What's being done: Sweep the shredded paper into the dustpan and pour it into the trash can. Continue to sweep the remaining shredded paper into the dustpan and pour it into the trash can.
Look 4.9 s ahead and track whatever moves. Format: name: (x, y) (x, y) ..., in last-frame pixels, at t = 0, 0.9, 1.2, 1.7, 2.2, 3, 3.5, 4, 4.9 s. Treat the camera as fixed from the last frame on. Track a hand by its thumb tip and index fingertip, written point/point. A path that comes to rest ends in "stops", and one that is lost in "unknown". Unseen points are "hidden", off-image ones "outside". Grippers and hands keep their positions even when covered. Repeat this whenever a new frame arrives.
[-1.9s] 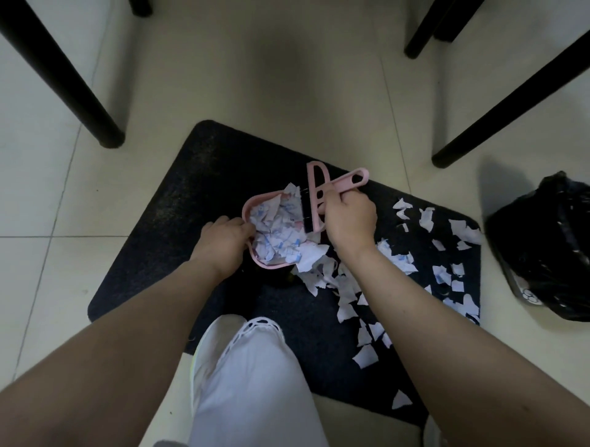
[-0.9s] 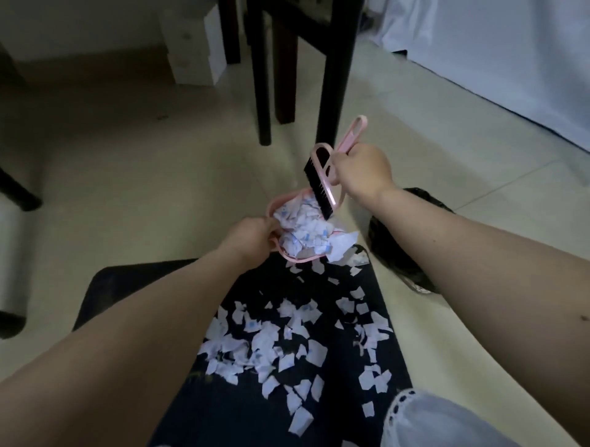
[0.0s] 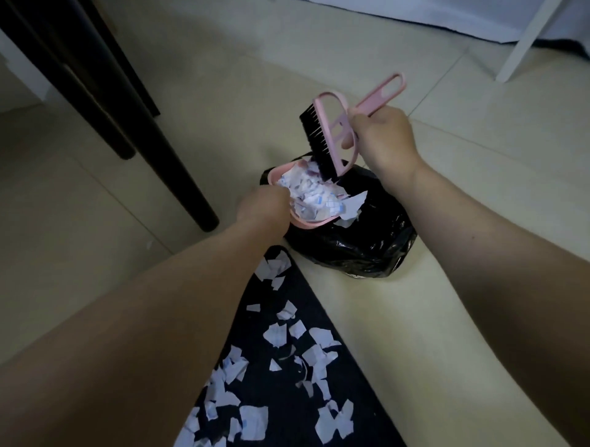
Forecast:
pink dustpan: (304, 194) (313, 168) (318, 168) (310, 169) (319, 163) (230, 197) (51, 340) outside outside
pink hand brush with black bristles: (334, 134) (363, 183) (370, 182) (358, 176) (352, 193) (260, 168) outside outside outside
pile of shredded white paper: (315, 194) (333, 224) (333, 224) (333, 224) (333, 224) hidden hidden hidden hidden
pile of shredded white paper: (219, 389) (219, 389) (219, 389) (219, 389) (219, 389) (219, 389) (219, 389) (219, 389) outside
left hand: (274, 207)/(278, 202) (282, 188)/(283, 174) (280, 186)/(286, 159) (270, 192)/(277, 168) (278, 192)/(293, 155) (188, 236)/(198, 209) outside outside outside
right hand: (351, 112)/(344, 137) (373, 173)/(369, 193) (378, 168)/(374, 189) (364, 160)/(363, 186) (356, 170)/(358, 197) (264, 151)/(279, 184) outside/(10, 307) outside (68, 442)/outside

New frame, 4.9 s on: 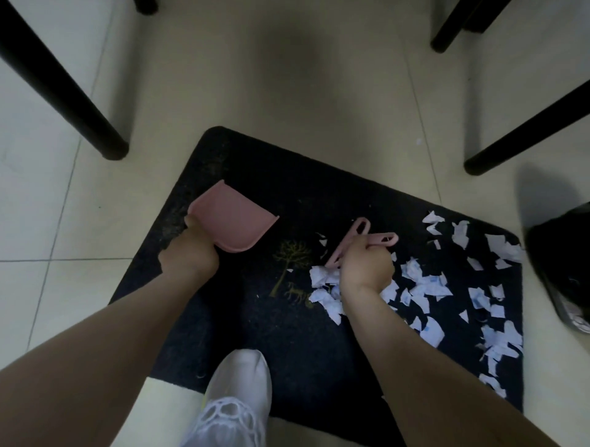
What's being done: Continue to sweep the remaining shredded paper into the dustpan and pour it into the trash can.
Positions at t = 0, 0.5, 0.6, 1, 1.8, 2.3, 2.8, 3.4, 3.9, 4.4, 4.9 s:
pink dustpan: (230, 218) (239, 224) (241, 224) (251, 230) stops
pink hand brush with black bristles: (351, 241) (324, 259) (345, 263) (323, 251) (283, 293) (360, 282) (370, 296) (373, 265) (384, 206) (376, 261) (363, 242)
pile of shredded white paper: (330, 288) (373, 288) (360, 276) (378, 295) (378, 295) (377, 285) (379, 281) (377, 287) (369, 290) stops
left hand: (205, 249)/(179, 212) (214, 254)/(194, 232) (215, 257)/(198, 236) (224, 259)/(211, 243) (228, 290)/(241, 281) (281, 294)/(285, 291) (284, 300)/(296, 285) (291, 296)/(295, 285) (312, 280)/(317, 263) (309, 292)/(311, 275) (308, 294)/(310, 279)
right hand: (369, 233)/(351, 255) (336, 253)/(322, 278) (362, 257)/(347, 281) (335, 248)/(325, 272) (284, 296)/(267, 301) (373, 285)/(360, 314) (382, 297)/(379, 327) (381, 262)/(362, 280) (392, 209)/(386, 217) (389, 262)/(378, 262) (375, 243)/(365, 242)

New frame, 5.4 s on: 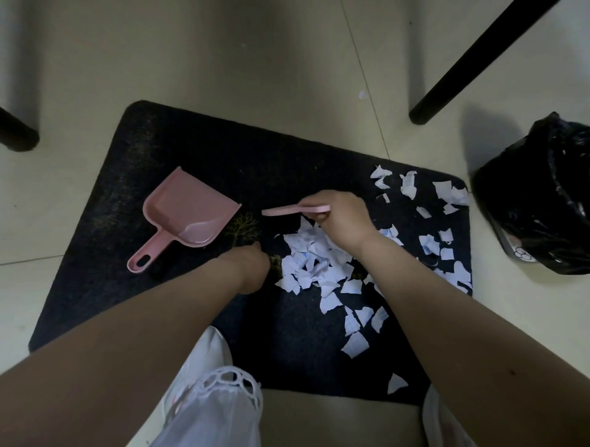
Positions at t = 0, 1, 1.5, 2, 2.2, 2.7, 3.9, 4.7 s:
pink dustpan: (189, 209) (189, 209) (189, 209) (189, 209) (189, 209) (191, 208) (268, 251) (254, 251)
pink hand brush with black bristles: (293, 210) (296, 272) (305, 236) (319, 232) (325, 227) (300, 215) (321, 233) (324, 233)
pile of shredded white paper: (314, 257) (321, 248) (312, 262) (312, 262) (312, 262) (312, 262) (300, 245) (268, 249)
left hand: (252, 271)/(259, 251) (236, 286)/(243, 256) (237, 285)/(254, 262) (247, 266)/(252, 259) (215, 238)/(216, 222) (162, 250)/(159, 226) (219, 256)/(235, 242) (204, 262)/(230, 241)
right hand: (312, 211)/(297, 208) (307, 271)/(303, 287) (316, 237)/(307, 249) (332, 232)/(324, 246) (338, 228)/(325, 242) (314, 216)/(300, 234) (321, 235)/(317, 251) (333, 228)/(324, 258)

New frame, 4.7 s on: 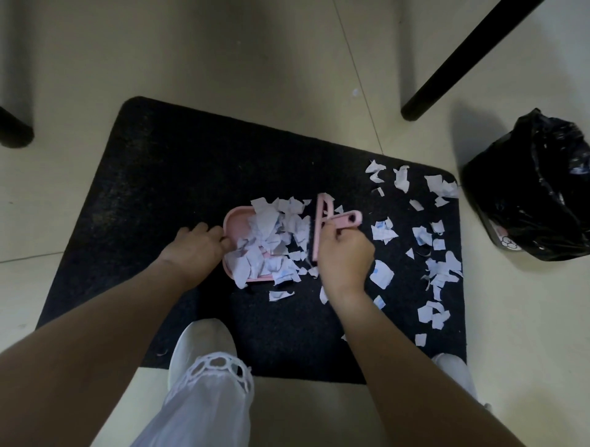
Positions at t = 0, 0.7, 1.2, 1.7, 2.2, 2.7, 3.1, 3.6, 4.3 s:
pink dustpan: (255, 244) (250, 246) (256, 226) (370, 150) (553, 128) (573, 172) (578, 168) (588, 162) outside
pink hand brush with black bristles: (325, 224) (274, 228) (302, 198) (486, 77) outside outside outside outside outside
pile of shredded white paper: (271, 241) (251, 243) (260, 226) (360, 154) (531, 135) (552, 177) (550, 171) (551, 208) (551, 208)
left hand: (207, 256)/(232, 235) (209, 257)/(226, 238) (209, 243)/(232, 223) (318, 148)/(343, 137) (526, 115)/(544, 114) (584, 150)/(575, 147) (589, 155)/(580, 152) outside outside
right hand: (334, 219)/(326, 248) (275, 230)/(274, 249) (314, 185)/(316, 219) (518, 33)/(516, 92) outside outside outside outside outside

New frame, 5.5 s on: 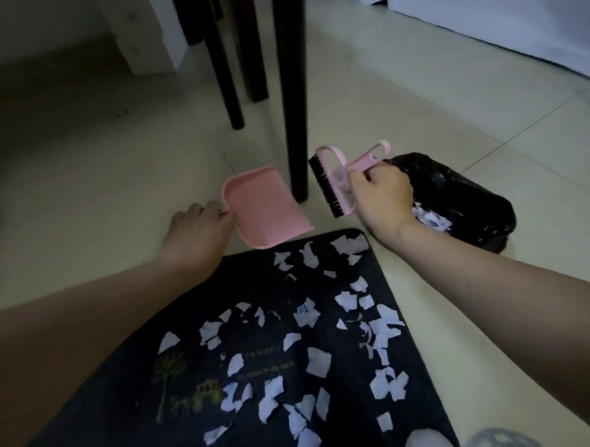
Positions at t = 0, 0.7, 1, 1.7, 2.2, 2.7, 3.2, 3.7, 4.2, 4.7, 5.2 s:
pink dustpan: (264, 208) (102, 350) (105, 358) (101, 363) stops
pink hand brush with black bristles: (336, 180) (170, 319) (154, 339) (204, 329) (222, 329) (214, 380) (198, 435) (227, 364) (235, 342) (249, 396) (288, 431)
left hand: (204, 239)/(227, 217) (79, 400)/(86, 376) (81, 411)/(85, 384) (139, 400)/(151, 379) (163, 407)/(176, 383) (177, 414)/(189, 388) (171, 416)/(188, 387) (180, 421)/(197, 394) (179, 425)/(196, 395) (208, 422)/(224, 398) (218, 431)/(234, 406)
right hand: (355, 165)/(357, 195) (179, 303)/(178, 326) (160, 328)/(159, 344) (211, 313)/(209, 327) (229, 314)/(226, 327) (222, 378)/(211, 371) (207, 437)/(196, 421) (240, 363)/(225, 351) (244, 339)/(238, 337) (259, 390)/(248, 390) (297, 414)/(296, 416)

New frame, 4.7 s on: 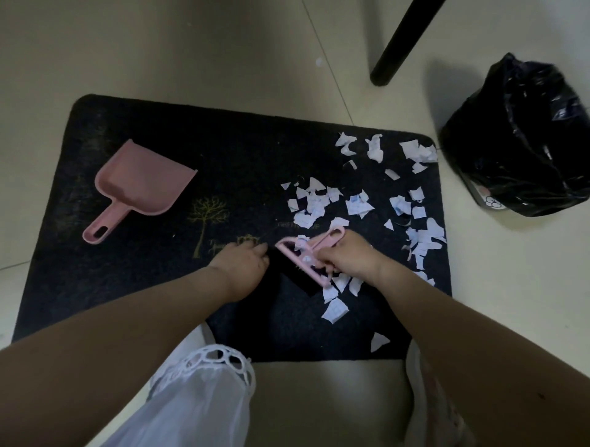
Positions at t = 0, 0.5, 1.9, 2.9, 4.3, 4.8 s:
pink hand brush with black bristles: (307, 256) (335, 294) (344, 224) (366, 281) (342, 225) (328, 154)
left hand: (256, 267)/(268, 253) (264, 277)/(276, 262) (271, 283)/(288, 269) (270, 284)/(289, 269) (269, 279)/(283, 268) (256, 233)/(269, 208)
right hand: (320, 254)/(307, 251) (350, 283)/(343, 285) (363, 222)/(356, 220) (379, 272)/(371, 276) (350, 223)/(348, 224) (337, 153)/(329, 148)

